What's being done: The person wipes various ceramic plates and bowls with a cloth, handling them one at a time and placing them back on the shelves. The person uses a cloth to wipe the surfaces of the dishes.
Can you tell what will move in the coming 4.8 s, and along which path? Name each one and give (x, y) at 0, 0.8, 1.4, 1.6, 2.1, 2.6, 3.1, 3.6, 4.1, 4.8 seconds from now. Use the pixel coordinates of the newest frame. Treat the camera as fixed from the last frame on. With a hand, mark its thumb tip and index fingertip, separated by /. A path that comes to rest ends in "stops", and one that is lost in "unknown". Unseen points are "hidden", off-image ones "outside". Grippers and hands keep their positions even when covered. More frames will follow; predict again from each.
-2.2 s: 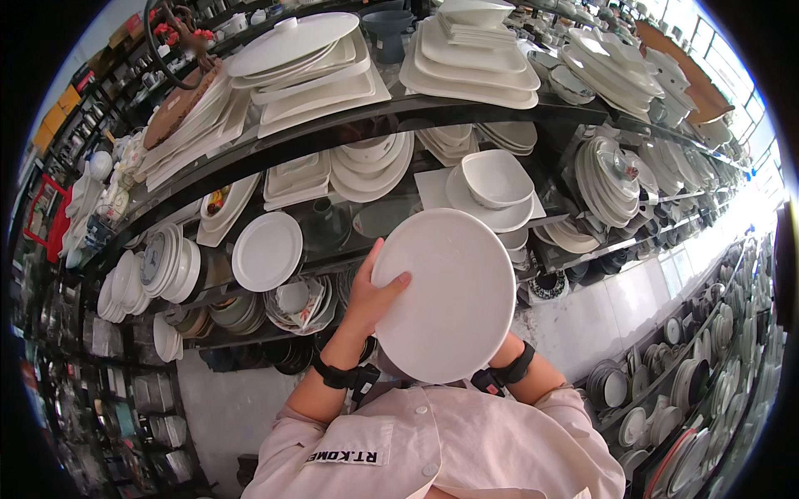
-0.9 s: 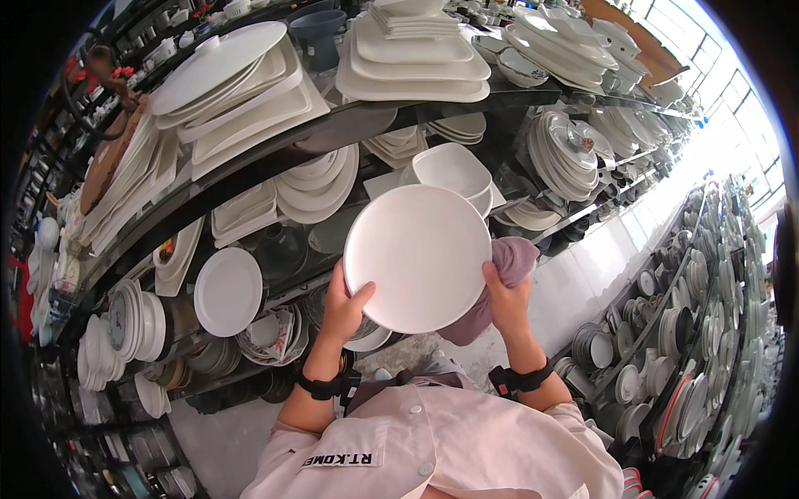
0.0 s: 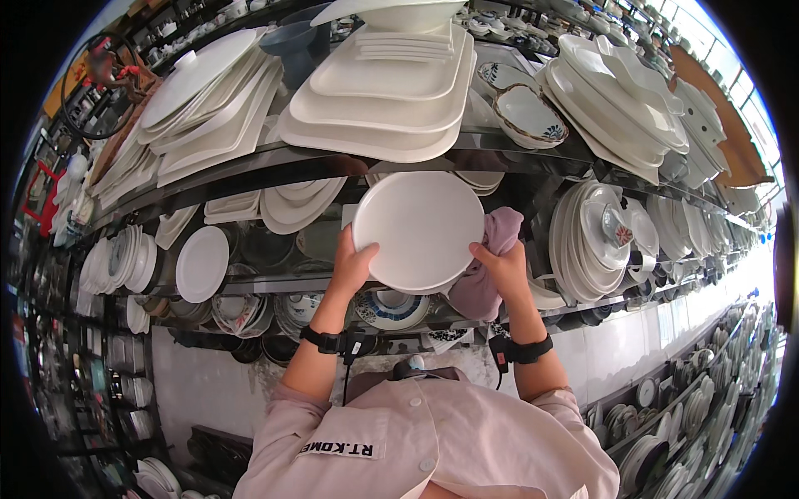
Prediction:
smooth white round plate: (418, 230) (415, 229) (416, 228) (417, 228) (420, 227) (381, 243) (318, 279) (313, 286) (326, 281) (321, 280)
mauve cloth: (489, 262) (483, 260) (484, 263) (484, 265) (488, 260) (462, 274) (373, 308) (360, 323) (369, 320) (367, 316)
left hand: (373, 244)/(365, 223) (375, 242)/(367, 221) (378, 241)/(369, 223) (377, 239)/(369, 223) (374, 237)/(370, 221) (331, 259)/(330, 237) (282, 290)/(283, 273) (278, 292)/(278, 277) (291, 285)/(290, 272) (286, 287)/(284, 274)
right hand: (474, 246)/(478, 231) (468, 241)/(471, 229) (474, 235)/(474, 229) (475, 236)/(475, 230) (474, 239)/(477, 227) (440, 261)/(446, 245) (358, 300)/(368, 286) (348, 313)/(358, 302) (359, 308)/(370, 298) (353, 306)/(364, 295)

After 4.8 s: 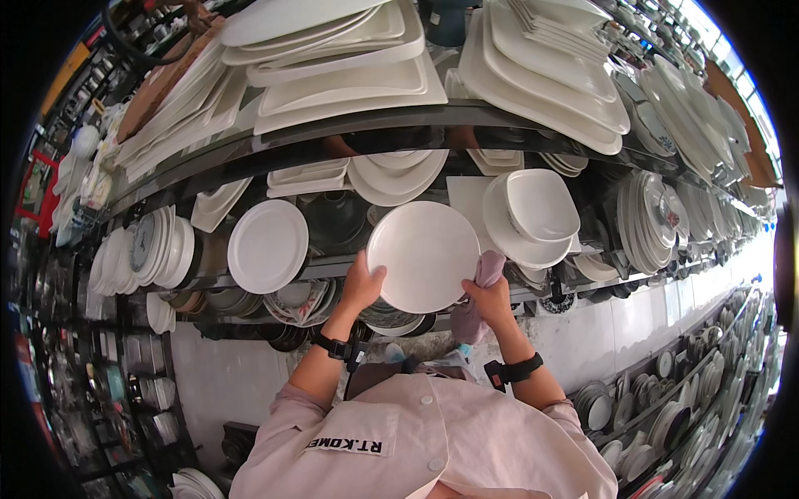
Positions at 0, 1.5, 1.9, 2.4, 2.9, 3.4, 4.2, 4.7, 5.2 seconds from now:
smooth white round plate: (423, 257) (372, 255) (373, 256) (368, 253) (365, 249) (355, 247) (352, 236) (332, 221) (332, 221)
white rimmed plate: (267, 246) (266, 247) (266, 251) (268, 257) (266, 255) (251, 258) (237, 270) (285, 282) (296, 308)
mauve cloth: (478, 292) (421, 297) (420, 300) (413, 298) (402, 299) (382, 307) (379, 299) (381, 303) (397, 330)
left hand: (380, 266)/(373, 252) (274, 274)/(276, 273) (275, 279)/(271, 277) (284, 283)/(279, 280) (286, 284)/(285, 277) (271, 285)/(272, 276) (256, 308)/(258, 291) (287, 321)/(294, 297) (289, 361)/(304, 318)
right hand: (465, 282)/(471, 270) (413, 277)/(418, 259) (413, 278)/(418, 261) (409, 275)/(414, 257) (403, 272)/(409, 257) (388, 279)/(399, 266) (384, 267)/(394, 257) (353, 294)/(370, 274) (377, 319)/(403, 295)

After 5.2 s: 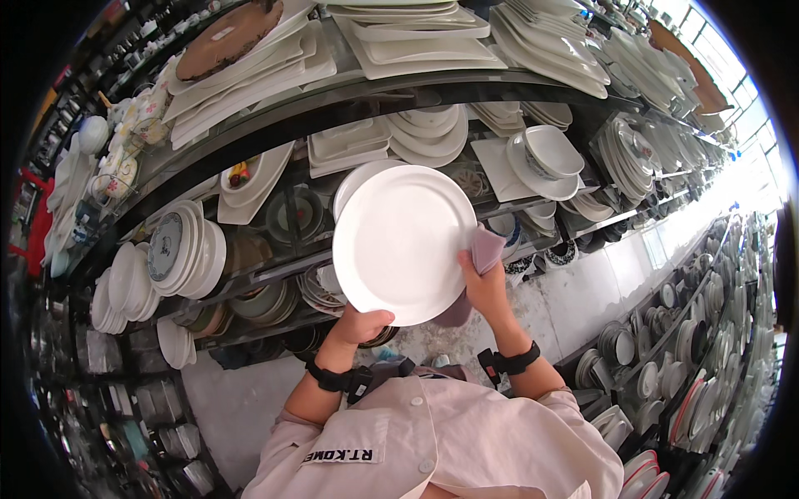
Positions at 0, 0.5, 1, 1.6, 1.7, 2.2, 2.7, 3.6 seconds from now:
white rimmed plate: (404, 245) (494, 277) (518, 290) (531, 290) (526, 289) (536, 302) (518, 311) (452, 318)
mauve cloth: (481, 261) (520, 288) (542, 306) (538, 332) (535, 334) (565, 301) (582, 322) (490, 333)
left hand: (388, 316)/(394, 270) (476, 341)/(484, 298) (500, 363)/(510, 310) (496, 353)/(508, 319) (502, 343)/(504, 312) (504, 363)/(520, 321) (475, 363)/(477, 307) (488, 322)/(483, 277)
right hand: (463, 254)/(477, 230) (482, 317)/(479, 271) (536, 333)/(539, 296) (514, 375)/(506, 341) (517, 374)/(506, 345) (556, 295)/(570, 264) (572, 311)/(579, 280) (476, 349)/(489, 291)

